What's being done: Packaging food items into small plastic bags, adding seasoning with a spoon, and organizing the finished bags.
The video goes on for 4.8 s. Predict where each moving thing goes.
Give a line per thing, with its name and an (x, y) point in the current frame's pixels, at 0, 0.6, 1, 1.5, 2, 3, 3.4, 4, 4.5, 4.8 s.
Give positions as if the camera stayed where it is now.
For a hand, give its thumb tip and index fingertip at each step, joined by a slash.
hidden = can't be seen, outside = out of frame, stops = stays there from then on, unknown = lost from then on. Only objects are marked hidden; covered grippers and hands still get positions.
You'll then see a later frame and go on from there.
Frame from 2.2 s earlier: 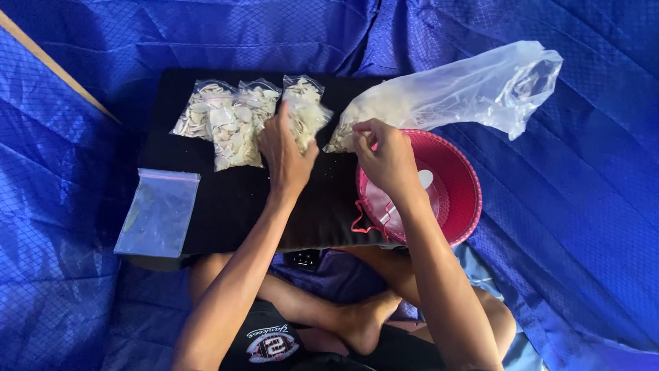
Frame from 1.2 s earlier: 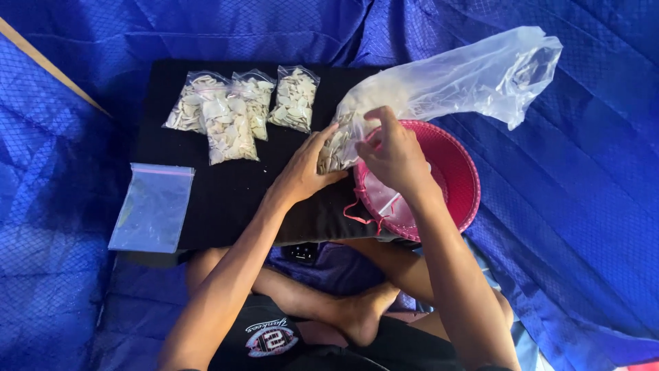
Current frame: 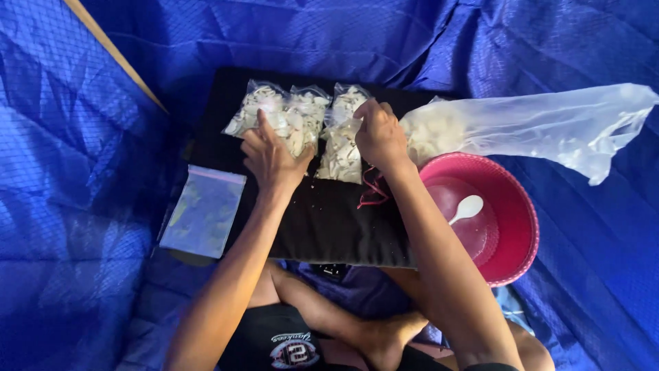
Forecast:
small zip bag of chips: (342, 153) (329, 163) (329, 175) (325, 188) (323, 184) (314, 184) (324, 180) stops
small zip bag of chips: (285, 129) (260, 103) (241, 82) (262, 120) (249, 151) (262, 178) (273, 189) (273, 181) (276, 172) (276, 172)
small zip bag of chips: (347, 104) (347, 104) (347, 104) (347, 104) (347, 104) (347, 104) (354, 117) (356, 139) (347, 154) (364, 155)
red string: (372, 190) (358, 198) hidden hidden hidden (346, 193) (382, 156) (383, 158) (376, 194) (390, 183)
left hand: (311, 150)/(260, 111) (283, 136)/(235, 87) (257, 116)/(229, 69) (280, 143)/(250, 110) (269, 172)/(219, 121) (277, 146)/(269, 137) (314, 129)/(314, 124) (323, 152)/(314, 152) (274, 136)/(253, 101) (259, 119)/(249, 93)
right hand: (368, 127)/(361, 118) (344, 109)/(341, 115) (310, 123)/(304, 112) (306, 135)/(304, 130) (334, 138)/(325, 133) (328, 151)/(325, 149) (378, 103)/(373, 98) (351, 122)/(351, 113) (371, 142)/(364, 129) (389, 111)/(380, 98)

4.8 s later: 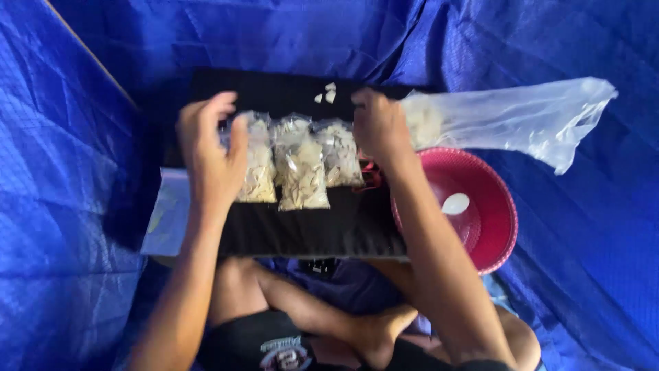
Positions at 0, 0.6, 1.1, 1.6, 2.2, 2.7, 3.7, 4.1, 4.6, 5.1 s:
small zip bag of chips: (338, 154) (338, 154) (338, 154) (346, 153) (354, 154) (344, 150) (342, 151) (342, 152) (339, 151) (340, 157)
red string: (369, 177) (371, 159) (368, 160) (367, 158) (383, 161) (378, 167) (380, 169) (378, 171) (377, 171) (380, 176)
few loose chip pieces: (327, 94) (340, 107) hidden hidden hidden hidden hidden hidden hidden hidden
left hand: (243, 117)/(233, 93) (327, 122)/(328, 113) (333, 130)/(334, 135) (342, 132)/(342, 135) (351, 139)/(343, 133) (326, 125)/(334, 117) (319, 123)/(330, 121) (320, 122)/(331, 118) (318, 122)/(329, 118) (314, 126)/(325, 123)
right hand: (365, 113)/(356, 103) (345, 114)/(345, 108) (355, 127)/(355, 123) (347, 125)/(344, 128) (367, 133)/(367, 134) (356, 128)/(352, 130) (354, 127)/(344, 134) (354, 126)/(338, 130) (352, 125)/(340, 128) (352, 132)/(336, 128)

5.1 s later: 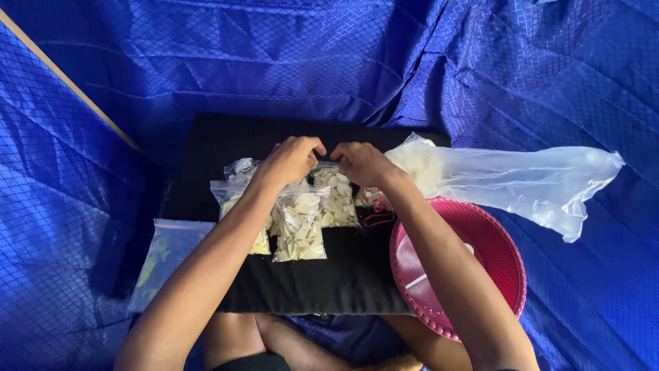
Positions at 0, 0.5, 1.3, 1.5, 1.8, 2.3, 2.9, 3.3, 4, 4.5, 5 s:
small zip bag of chips: (337, 197) (337, 198) (328, 222) stops
red string: (379, 214) (379, 216) (365, 217) (362, 237) (324, 216) (339, 153) (338, 159) (338, 159) (338, 159) (343, 156) (371, 162)
left hand: (311, 160)/(322, 157) (309, 163)/(321, 156) (384, 244)/(380, 195) (353, 241)/(360, 233) (297, 215)/(302, 214) (274, 242)/(283, 230) (287, 248)/(288, 240) (292, 251)/(289, 245) (287, 246)/(296, 247) (338, 224)/(345, 216) (365, 175)/(376, 167)
right hand: (350, 166)/(334, 162) (346, 162)/(334, 159) (370, 166)/(355, 142) (385, 181)/(378, 165) (362, 219)/(360, 218) (363, 152)/(370, 154) (319, 232)/(316, 206) (329, 229)/(325, 215) (347, 246)/(336, 224) (364, 176)/(360, 168) (403, 154)/(391, 174)

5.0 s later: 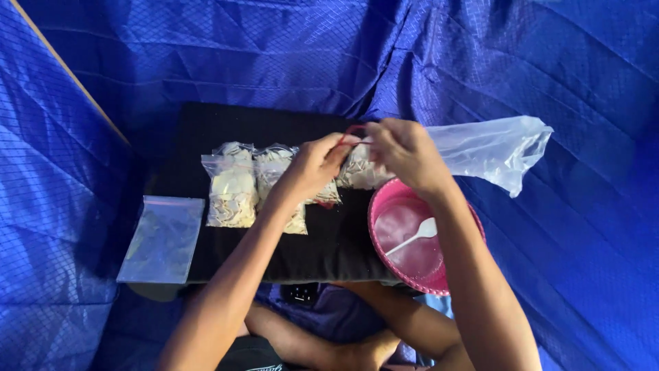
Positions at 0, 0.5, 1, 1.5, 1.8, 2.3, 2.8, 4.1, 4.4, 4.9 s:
red string: (352, 136) (317, 165) (323, 164) (345, 169) (344, 176) (340, 145) (334, 180) (333, 169) stops
left hand: (347, 150)/(357, 144) (304, 158)/(305, 163) (314, 153)/(318, 164) (336, 172)/(333, 193) (340, 168)/(336, 187) (338, 136)/(328, 126) (315, 156)/(323, 143) (239, 213)/(205, 191) (235, 186)/(199, 170) (207, 187)/(186, 170)
right hand: (379, 128)/(370, 148) (372, 171)/(376, 147) (328, 157)/(324, 151) (363, 158)/(348, 152) (349, 185)/(346, 183) (355, 158)/(358, 158) (341, 164)/(350, 170) (300, 207)/(306, 193) (315, 205)/(315, 190) (317, 207)/(321, 189)

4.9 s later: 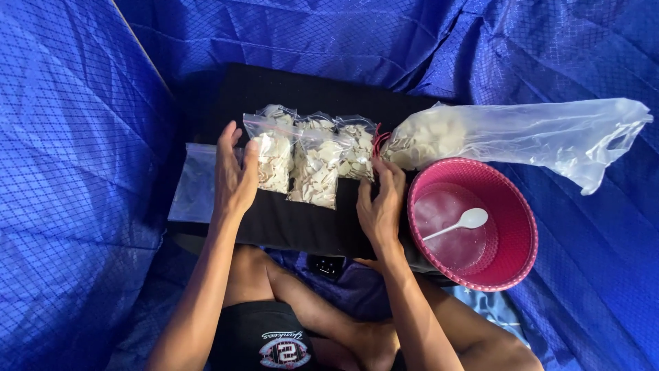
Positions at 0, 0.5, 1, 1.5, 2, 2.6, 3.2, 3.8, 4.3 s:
large clear plastic bag of chips: (510, 136) (510, 136) (510, 136) (510, 136) (510, 136) (510, 136) (510, 136) (510, 136) (501, 113)
left hand: (254, 144)/(234, 124) (221, 151)/(221, 136) (244, 167)/(232, 147) (284, 175)/(248, 139) (279, 178)/(248, 149) (331, 210)/(328, 202) (374, 200)/(379, 194) (436, 201)/(415, 166) (414, 170)/(408, 154)
right hand: (363, 179)/(370, 161) (330, 188)/(337, 166) (331, 188)/(341, 166) (316, 196)/(343, 164) (353, 185)/(360, 162) (355, 199)/(349, 184) (454, 217)/(449, 194) (450, 228)/(445, 220) (546, 120)/(553, 143)

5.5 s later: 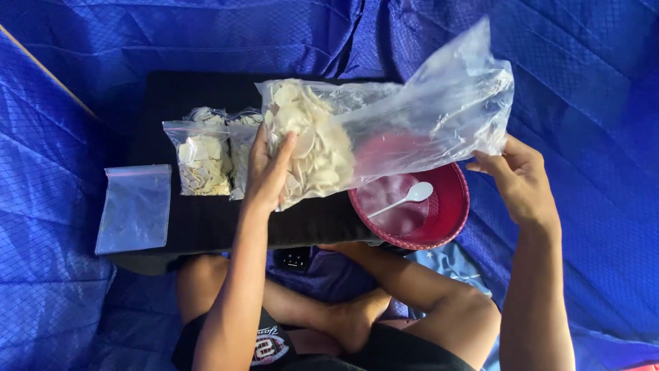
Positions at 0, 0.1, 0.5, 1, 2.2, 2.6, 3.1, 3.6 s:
large clear plastic bag of chips: (381, 129) (384, 127) (391, 103) (386, 98) (382, 120) (378, 122) (366, 120) (365, 122)
left hand: (294, 137)/(285, 118) (292, 139)/(271, 108) (288, 106)/(266, 71) (281, 80)/(243, 39) (311, 114)/(282, 81) (291, 124)/(271, 83) (305, 124)/(292, 118) (307, 147)/(305, 144)
right hand: (481, 153)/(471, 139) (483, 151)/(474, 140) (506, 115)/(480, 100) (492, 111)/(479, 91) (460, 143)/(455, 147) (458, 149)/(446, 155) (443, 128)/(426, 138) (448, 125)/(430, 139)

